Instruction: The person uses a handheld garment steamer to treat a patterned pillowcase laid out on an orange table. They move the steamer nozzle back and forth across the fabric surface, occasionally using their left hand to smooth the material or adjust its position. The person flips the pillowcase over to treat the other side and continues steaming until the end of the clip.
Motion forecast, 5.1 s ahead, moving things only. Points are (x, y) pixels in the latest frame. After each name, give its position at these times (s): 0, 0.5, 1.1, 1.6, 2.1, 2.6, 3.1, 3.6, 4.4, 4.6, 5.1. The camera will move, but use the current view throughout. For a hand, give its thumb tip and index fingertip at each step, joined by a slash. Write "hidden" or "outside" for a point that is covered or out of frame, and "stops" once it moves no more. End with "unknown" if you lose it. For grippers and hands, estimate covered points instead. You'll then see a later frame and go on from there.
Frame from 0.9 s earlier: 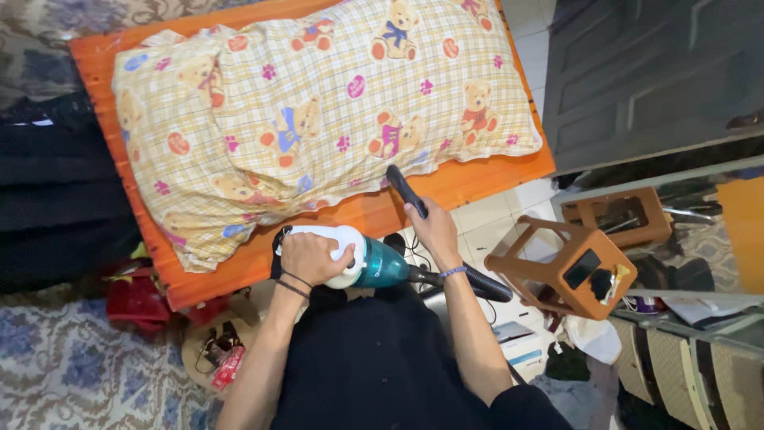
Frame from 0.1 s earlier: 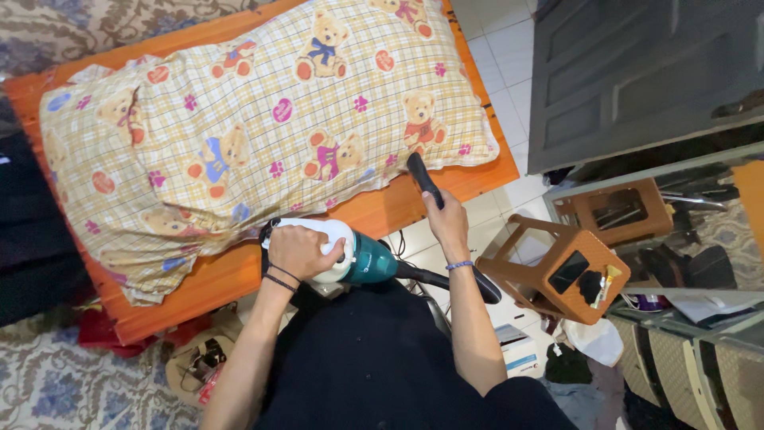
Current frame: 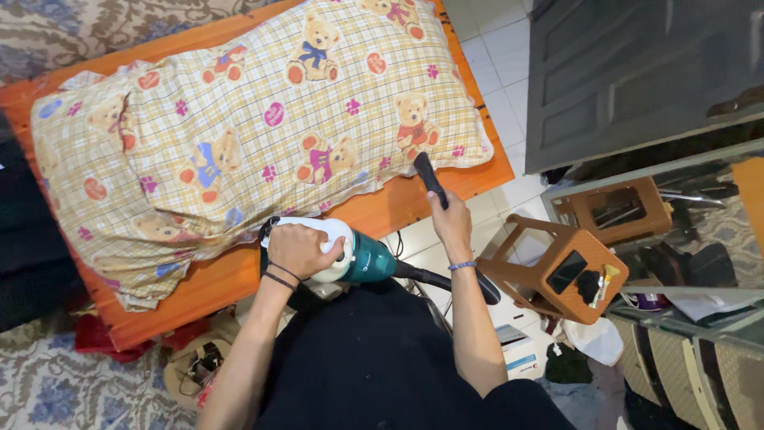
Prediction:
teal and white handheld appliance with black hose and nozzle: (368, 258) (394, 249) (397, 243) (396, 235) stops
left hand: (342, 240)/(321, 245) (371, 226)/(351, 226) (370, 212)/(353, 213) (365, 206)/(350, 207) stops
right hand: (431, 192)/(438, 192) (490, 186)/(488, 195) (468, 192)/(473, 191) (445, 185)/(452, 182) (454, 189)/(460, 192) (443, 195)/(450, 188) (416, 199)/(423, 189) (468, 186)/(475, 183) (414, 194)/(422, 185) (442, 181)/(448, 176) (487, 170)/(492, 174)

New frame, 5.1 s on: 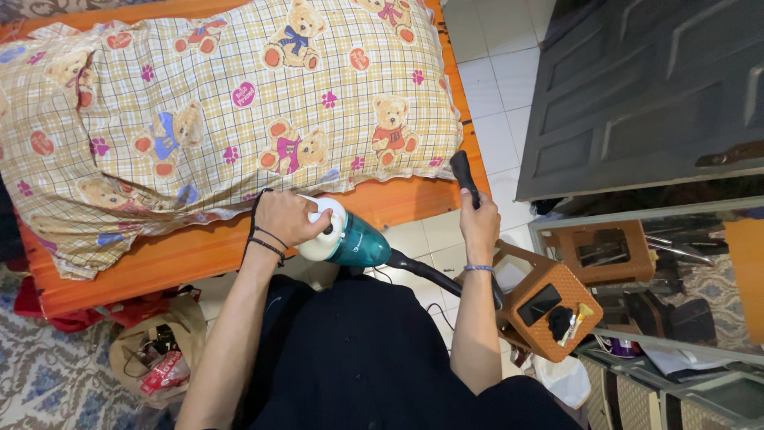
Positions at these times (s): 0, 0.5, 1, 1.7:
right hand: (464, 190)/(471, 194) (436, 190)/(447, 192) (410, 191)/(421, 183) (475, 175)/(476, 181)

